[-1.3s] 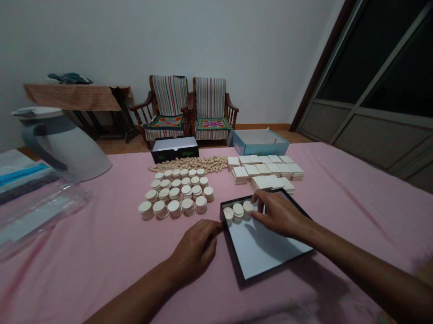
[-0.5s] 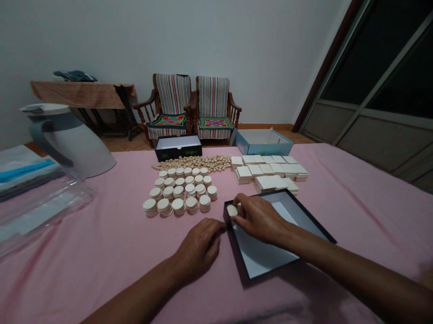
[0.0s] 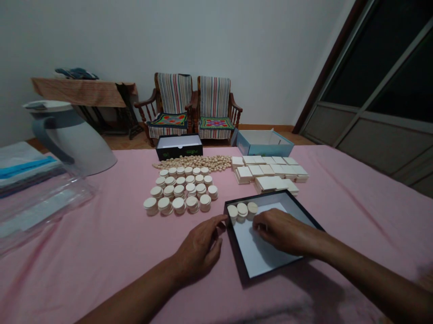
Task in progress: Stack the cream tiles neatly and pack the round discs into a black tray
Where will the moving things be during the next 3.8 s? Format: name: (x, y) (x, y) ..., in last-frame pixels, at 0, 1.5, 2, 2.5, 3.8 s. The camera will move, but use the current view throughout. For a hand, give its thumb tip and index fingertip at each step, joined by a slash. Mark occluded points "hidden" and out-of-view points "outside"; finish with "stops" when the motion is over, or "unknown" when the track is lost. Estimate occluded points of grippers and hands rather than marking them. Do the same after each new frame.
stack of cream discs: (212, 192) (212, 192) (211, 192) (210, 192) (263, 210)
left hand: (220, 241)/(227, 218) (202, 237)/(211, 237) (201, 239)/(211, 237) (201, 239)/(211, 237) (209, 236)/(220, 226)
right hand: (259, 229)/(258, 235) (220, 196)/(219, 187) unknown

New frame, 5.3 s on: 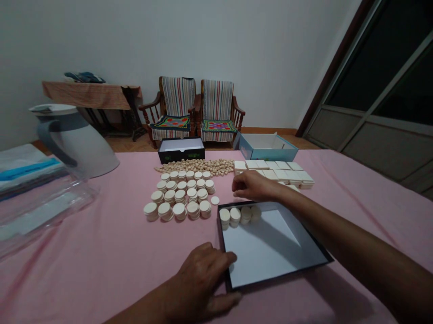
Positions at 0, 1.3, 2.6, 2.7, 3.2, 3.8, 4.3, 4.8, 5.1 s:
single cream disc: (215, 200) (263, 210) hidden hidden hidden hidden hidden hidden hidden
stack of cream discs: (205, 209) (205, 209) (205, 209) (205, 209) (204, 209) (203, 208) (237, 190) (273, 213) (268, 213)
left hand: (238, 299)/(236, 264) (238, 295)/(239, 259) (185, 225)/(193, 220) (175, 217)/(183, 214) (175, 214)/(184, 214) (180, 213)/(187, 214) (183, 213)/(189, 215) (189, 215)/(193, 216) (191, 216)/(194, 220)
right hand: (237, 196)/(236, 194) (264, 206)/(266, 208) (225, 213)/(224, 205) (211, 215)/(214, 203) (205, 219)/(209, 203) (203, 216)/(207, 202) (235, 199)/(242, 194) (273, 222)/(274, 218) (268, 219)/(270, 217)

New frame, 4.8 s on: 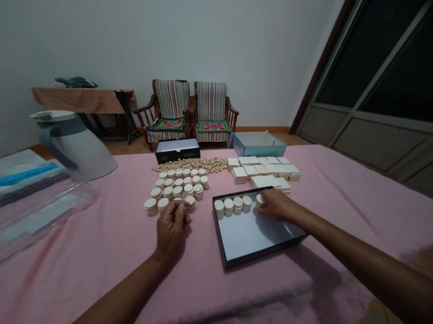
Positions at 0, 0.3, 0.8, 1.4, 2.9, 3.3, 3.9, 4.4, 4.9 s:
shallow black tray: (258, 226) (258, 226) (258, 226) (257, 224) (257, 222) (253, 226) (246, 223) stops
stack of cream discs: (260, 201) (256, 201) (255, 201) (255, 202) (242, 199) stops
left hand: (185, 205)/(189, 207) (187, 206)/(190, 210) (228, 278)/(230, 237) (228, 272)/(230, 242) (226, 267)/(233, 248) (222, 267)/(221, 265) (203, 248)/(207, 235) (161, 201)/(171, 206) (164, 202)/(173, 206)
right hand: (261, 209)/(263, 207) (258, 208)/(260, 206) (260, 207)/(260, 208) (259, 206)/(261, 204) (279, 199)/(286, 204) (281, 210)/(283, 214) (269, 202)/(274, 205) (218, 183)/(214, 178) (205, 185)/(205, 180)

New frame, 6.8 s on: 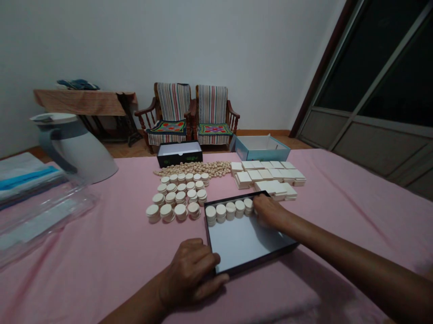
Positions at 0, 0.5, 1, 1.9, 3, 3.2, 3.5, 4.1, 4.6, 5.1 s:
left hand: (222, 275)/(218, 269) (223, 274)/(218, 271) (223, 273)/(216, 274) (223, 272)/(216, 274) (223, 274)/(219, 268) (218, 268)/(219, 256) (197, 236)/(199, 241) (180, 219)/(188, 226) (183, 220)/(192, 225) (184, 220)/(192, 226)
right hand: (260, 211)/(256, 208) (272, 213)/(270, 219) (265, 220)/(254, 217) (271, 228)/(264, 228) (263, 222)/(258, 223) (263, 221)/(257, 222) (263, 223)/(257, 223) (215, 182)/(208, 173) (206, 187)/(204, 181) (206, 187)/(205, 184)

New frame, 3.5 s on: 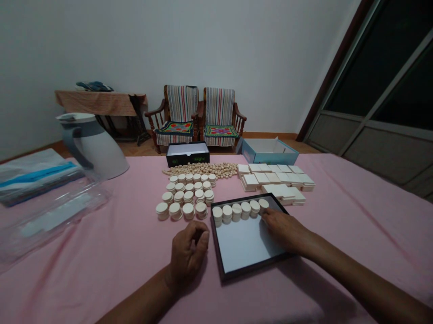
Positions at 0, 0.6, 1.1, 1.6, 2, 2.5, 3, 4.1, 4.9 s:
stack of cream discs: (212, 179) (212, 179) (211, 180) (211, 180) (227, 180) (233, 242) (222, 230) stops
left hand: (207, 234)/(208, 240) (190, 217)/(197, 225) (193, 218)/(200, 224) (193, 218)/(200, 225) (195, 219)/(202, 225) (197, 218)/(202, 224) (198, 220)/(203, 226) (214, 224)/(211, 246) (198, 220)/(204, 234)
right hand: (271, 226)/(264, 226) (223, 183)/(216, 174) (213, 187)/(211, 182) (213, 188)/(212, 184) (230, 187)/(227, 183) (242, 250)/(231, 240) (230, 243)/(219, 235) (230, 244)/(222, 248) (228, 200)/(222, 200)

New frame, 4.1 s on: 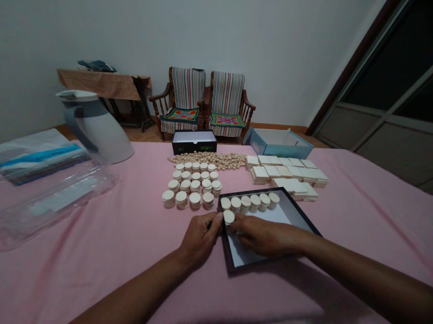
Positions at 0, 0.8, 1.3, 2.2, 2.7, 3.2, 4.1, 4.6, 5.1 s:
stack of cream discs: (212, 167) (212, 167) (212, 167) (210, 168) (218, 163) (257, 215) (249, 229) stops
left hand: (223, 216)/(219, 238) (206, 210)/(211, 225) (205, 209)/(211, 225) (205, 208)/(211, 225) (206, 209)/(211, 225) (208, 208)/(212, 222) (219, 214)/(218, 228) (217, 223)/(219, 233) (217, 222)/(218, 233)
right hand: (240, 237)/(230, 240) (238, 191)/(231, 191) (218, 173)/(213, 170) (215, 178)/(211, 175) (222, 169)/(219, 166) (266, 224)/(254, 218) (247, 247)/(238, 225) (244, 244)/(236, 226) (260, 243)/(258, 238)

